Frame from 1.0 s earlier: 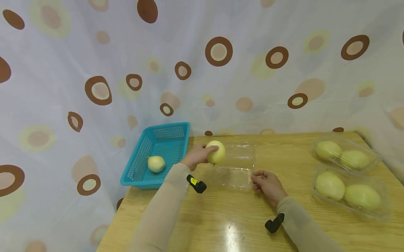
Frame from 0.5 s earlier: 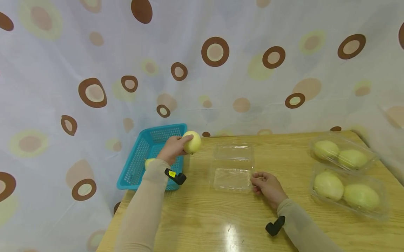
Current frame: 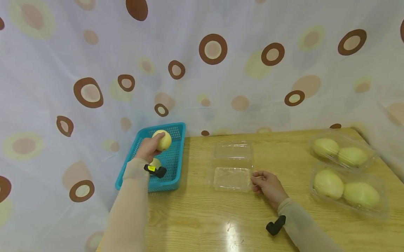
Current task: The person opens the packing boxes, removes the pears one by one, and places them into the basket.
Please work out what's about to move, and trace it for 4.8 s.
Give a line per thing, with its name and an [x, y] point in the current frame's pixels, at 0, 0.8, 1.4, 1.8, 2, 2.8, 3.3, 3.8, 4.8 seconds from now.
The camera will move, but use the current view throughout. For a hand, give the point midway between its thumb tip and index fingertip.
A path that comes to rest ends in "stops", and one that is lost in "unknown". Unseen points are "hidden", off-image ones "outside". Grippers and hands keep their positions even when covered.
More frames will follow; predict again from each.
yellow pear: [162, 140] [144, 156] [150, 154] [163, 155] [164, 156] [167, 160] stops
left hand: [170, 136] [151, 152] [157, 150] [169, 150] [171, 152] [176, 157] [177, 158] [179, 158] [224, 162]

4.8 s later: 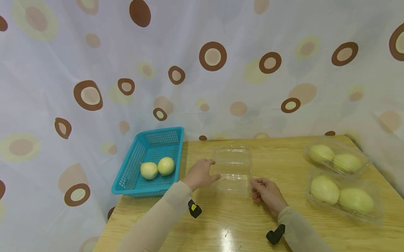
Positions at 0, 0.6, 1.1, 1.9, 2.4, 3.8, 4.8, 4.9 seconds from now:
empty clear plastic clamshell box: [232, 170] [231, 168] [230, 169] [228, 172] [228, 170] [217, 162] [210, 154] [210, 154]
left hand: [222, 166] [233, 171] [247, 179] [247, 188] [236, 184] [209, 165] [203, 157] [203, 157]
right hand: [254, 179] [260, 165] [254, 159] [247, 160] [247, 162] [243, 169] [236, 164] [236, 163]

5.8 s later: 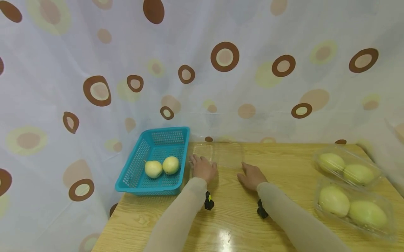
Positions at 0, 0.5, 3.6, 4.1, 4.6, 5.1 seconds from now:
clear plastic clamshell box with two pears: [353, 208] [353, 208] [350, 205] [350, 205] [341, 203] [326, 201]
left hand: [212, 157] [222, 157] [329, 207] [327, 207] [319, 205] [304, 204]
right hand: [243, 166] [244, 166] [381, 193] [379, 190] [370, 191] [353, 187]

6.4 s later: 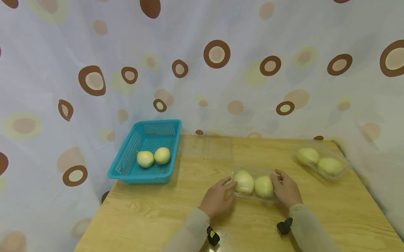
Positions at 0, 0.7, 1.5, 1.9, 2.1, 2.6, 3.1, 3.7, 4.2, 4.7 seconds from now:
clear plastic clamshell box with two pears: [254, 185] [247, 184] [240, 184] [237, 178] [236, 176] [236, 173] stops
left hand: [240, 186] [233, 187] [226, 187] [224, 181] [223, 179] [223, 176] [222, 174] [218, 181] [240, 186] [246, 183]
right hand: [275, 169] [267, 169] [260, 167] [257, 163] [256, 161] [255, 159] [254, 157] [262, 160] [261, 177] [258, 182]

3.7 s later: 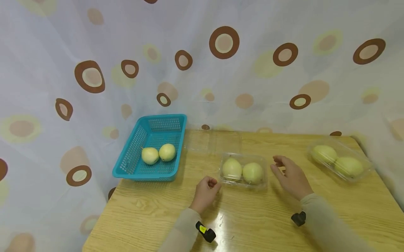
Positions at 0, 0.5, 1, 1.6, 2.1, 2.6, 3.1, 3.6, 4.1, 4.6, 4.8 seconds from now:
left hand: [224, 181] [248, 187] [255, 185] [257, 185] stops
right hand: [273, 160] [272, 179] [268, 184] [266, 186] [267, 185] stops

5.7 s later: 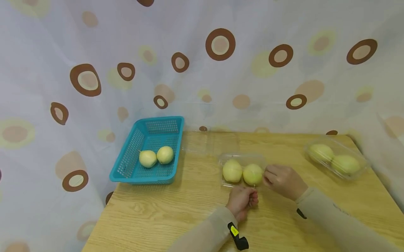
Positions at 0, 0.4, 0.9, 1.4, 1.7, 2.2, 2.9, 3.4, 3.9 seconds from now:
left hand: [259, 188] [259, 188] [259, 189] [258, 189] [259, 188] [259, 188] [259, 188] [259, 189] [243, 184]
right hand: [267, 174] [269, 176] [269, 175] [267, 163] [267, 155] [266, 149] [265, 155] stops

